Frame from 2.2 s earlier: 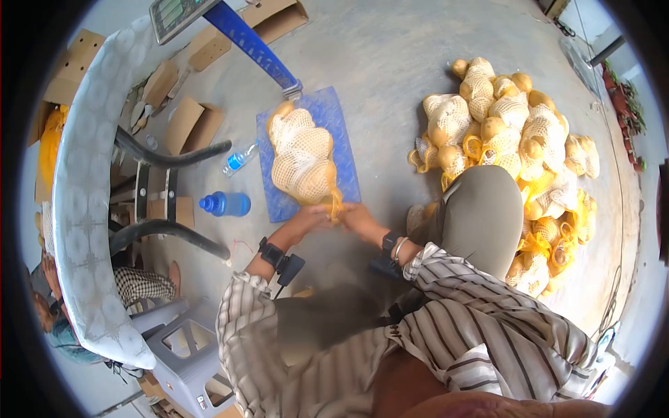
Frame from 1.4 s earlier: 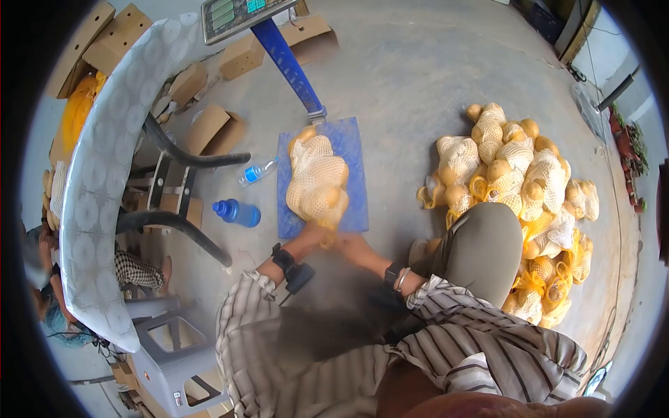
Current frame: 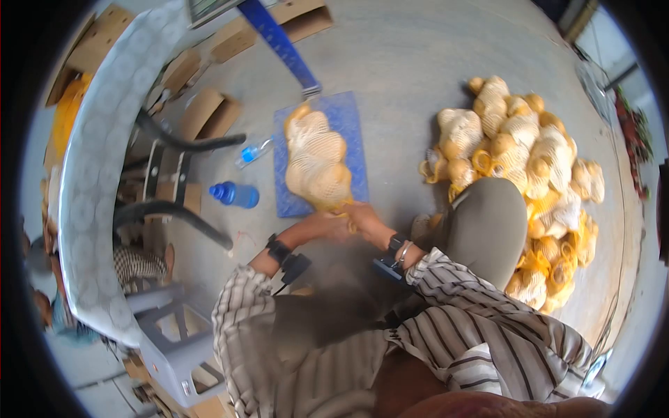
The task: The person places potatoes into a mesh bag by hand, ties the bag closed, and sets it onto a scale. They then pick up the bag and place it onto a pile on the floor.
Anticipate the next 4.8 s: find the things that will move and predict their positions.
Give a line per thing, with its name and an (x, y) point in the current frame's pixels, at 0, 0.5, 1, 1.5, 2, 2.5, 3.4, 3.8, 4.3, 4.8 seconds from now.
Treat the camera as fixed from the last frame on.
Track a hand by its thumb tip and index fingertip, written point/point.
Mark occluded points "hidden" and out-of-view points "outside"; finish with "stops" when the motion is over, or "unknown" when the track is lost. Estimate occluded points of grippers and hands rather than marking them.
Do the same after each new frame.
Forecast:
yellow mesh bag of potatoes: (317, 160) (334, 149) (448, 104) (447, 97) (458, 66) stops
yellow mesh bag of potatoes: hidden hidden hidden hidden (302, 299) (302, 299) (315, 296) (308, 305) (313, 287) (324, 280)
left hand: (345, 220)/(348, 230) (324, 157)/(345, 170) (446, 110)/(449, 111) (373, 142)/(369, 138) (231, 174)/(235, 167) unknown
right hand: (341, 201)/(337, 208) (378, 154)/(374, 163) (501, 98)/(500, 104) (483, 104)/(486, 112) (475, 88)/(473, 78) unknown

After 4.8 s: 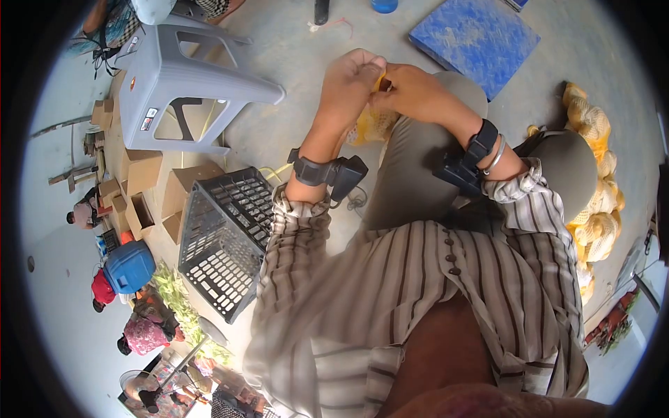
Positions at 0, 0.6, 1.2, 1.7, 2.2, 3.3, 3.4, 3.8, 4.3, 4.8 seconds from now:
yellow mesh bag of potatoes: (372, 120) (367, 113) (367, 112) (365, 110) (376, 104) (385, 99) (388, 95) (476, 22) (526, 43) (520, 35)
left hand: (380, 63)/(387, 69) (342, 128)/(337, 113) (342, 135)/(342, 122) (320, 122)/(319, 116) (356, 86)/(357, 82) (397, 114)/(393, 96) (397, 109)/(392, 93) (441, 23)/(442, 13) (467, 36)/(463, 41) (499, 28)/(501, 42)
right hand: (372, 99)/(382, 91) (397, 82)/(390, 77) (400, 78)/(390, 72) (399, 81)/(392, 69) (400, 82)/(385, 69) (422, 78)/(404, 67) (424, 79)/(408, 66) (522, 14)/outside (538, 78)/(534, 71) (493, 53)/(486, 46)

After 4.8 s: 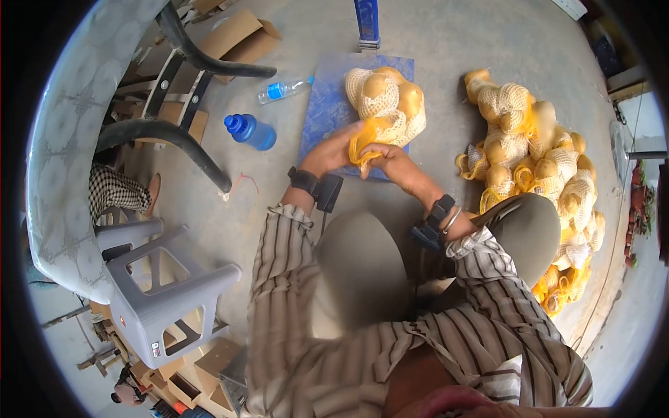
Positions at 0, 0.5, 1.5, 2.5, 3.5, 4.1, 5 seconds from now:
left hand: (361, 123)/(374, 128) (371, 148)/(376, 145) (333, 146)/(332, 143) (430, 232)/(425, 175) (373, 189)/(372, 167) unknown
right hand: (370, 163)/(359, 160) (387, 156)/(379, 150) (398, 126)/(414, 118) (439, 151)/(423, 144) (419, 154)/(405, 152) (412, 158)/(399, 160) (358, 170)/(349, 176)

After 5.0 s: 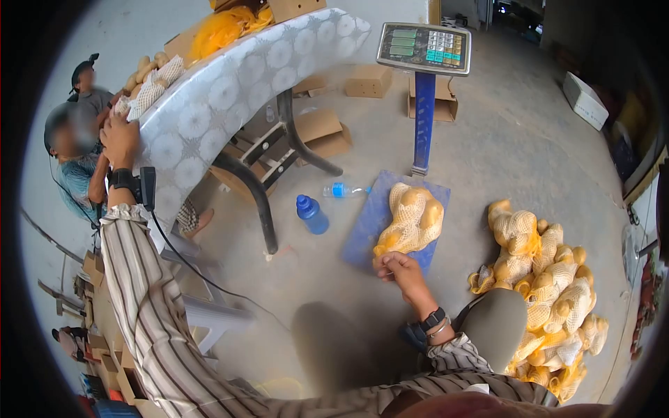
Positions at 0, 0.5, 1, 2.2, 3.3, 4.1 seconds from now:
left hand: (131, 122)/(118, 107) (134, 114)/(114, 94) (142, 109)/(118, 94) (149, 103)/(113, 98) (147, 101)/(106, 95) (142, 102)/(111, 96)
right hand: (387, 260)/(380, 262) (375, 263)/(369, 266) (369, 267)/(363, 269) (365, 268)/(360, 271) stops

